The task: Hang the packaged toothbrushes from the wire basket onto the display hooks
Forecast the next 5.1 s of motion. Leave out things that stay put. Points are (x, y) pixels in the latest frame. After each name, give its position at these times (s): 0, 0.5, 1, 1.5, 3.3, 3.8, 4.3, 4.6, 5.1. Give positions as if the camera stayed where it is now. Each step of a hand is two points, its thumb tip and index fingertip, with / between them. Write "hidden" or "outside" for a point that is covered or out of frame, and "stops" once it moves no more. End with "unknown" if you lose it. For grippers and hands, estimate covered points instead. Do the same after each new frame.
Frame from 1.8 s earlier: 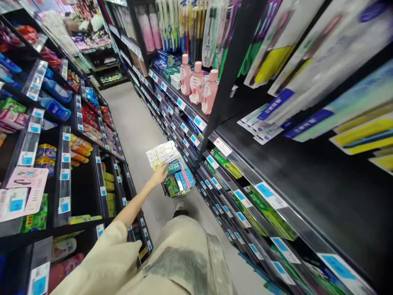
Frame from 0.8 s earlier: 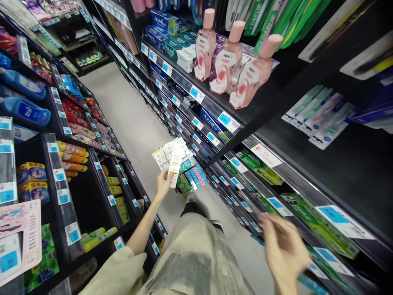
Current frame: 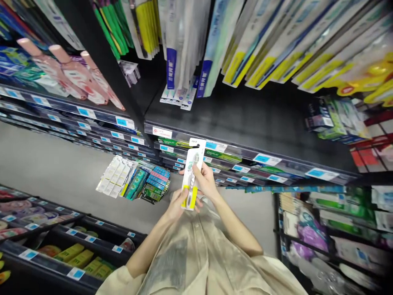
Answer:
white and yellow toothbrush pack: (193, 174) (214, 170) (260, 171) outside hidden hidden hidden hidden hidden
white and yellow toothbrush pack: hidden hidden hidden hidden hidden (111, 170) (100, 177) (123, 168) (169, 173)
left hand: (188, 189)/(200, 196) (206, 190)/(205, 178) (251, 169)/(253, 168) unknown
right hand: (193, 165)/(189, 167) (227, 164)/(216, 150) (270, 164)/(272, 147) outside unknown

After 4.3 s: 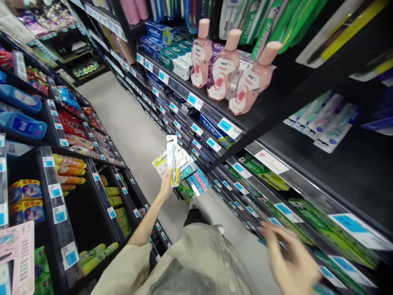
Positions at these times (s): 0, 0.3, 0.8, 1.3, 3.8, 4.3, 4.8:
white and yellow toothbrush pack: (173, 161) (205, 170) (267, 218) outside hidden hidden hidden
left hand: (172, 169)/(176, 169) (204, 184)/(208, 184) (256, 231)/(252, 223) unknown

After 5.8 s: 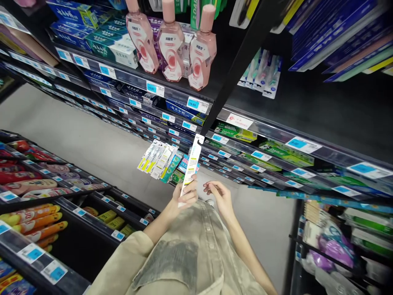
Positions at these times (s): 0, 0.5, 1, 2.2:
white and yellow toothbrush pack: (191, 170) (223, 186) (329, 205) hidden
left hand: (192, 181)/(193, 179) (223, 188)/(221, 189) (333, 214)/(309, 211) unknown
right hand: (209, 184)/(206, 186) (233, 181)/(228, 177) (345, 192)/(332, 179) unknown

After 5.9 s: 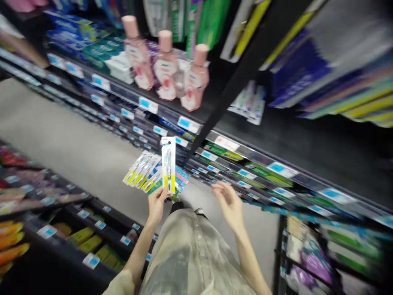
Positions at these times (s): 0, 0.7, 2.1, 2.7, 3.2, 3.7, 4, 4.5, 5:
white and yellow toothbrush pack: (168, 166) (310, 198) outside hidden hidden hidden hidden hidden hidden
white and yellow toothbrush pack: hidden hidden hidden hidden (160, 176) (189, 186) (209, 186) (260, 196) (384, 229)
left hand: (168, 189)/(170, 189) (273, 211)/(275, 213) outside (182, 186)/(184, 182) (154, 188)/(155, 182) (178, 201)/(178, 196) (202, 205)/(198, 196) (248, 218)/(250, 217) (374, 247)/outside
right hand: (219, 191)/(219, 183) (314, 209)/(310, 194) outside unknown

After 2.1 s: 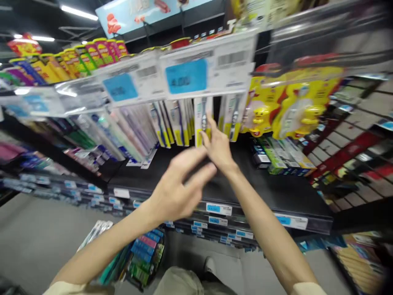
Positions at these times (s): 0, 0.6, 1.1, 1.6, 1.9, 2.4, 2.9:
white and yellow toothbrush pack: hidden hidden (107, 244) (121, 247) (114, 241) (138, 236) (208, 235)
left hand: (206, 187)/(217, 171) (102, 250)/(110, 243) (98, 264)/(102, 255) (106, 274)/(107, 267) (104, 269)/(104, 257) (126, 269)/(126, 267) (198, 262)/(203, 267)

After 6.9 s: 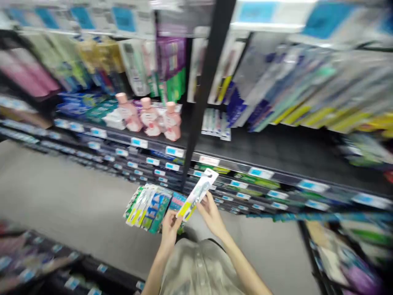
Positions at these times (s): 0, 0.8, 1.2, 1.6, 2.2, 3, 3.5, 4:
white and yellow toothbrush pack: (196, 195) (319, 196) outside outside (369, 112) hidden hidden hidden
right hand: (199, 203)/(198, 190) (333, 193)/(335, 179) outside outside outside (356, 184)/(351, 178) (233, 230)/(227, 228) (207, 228)/(207, 226)

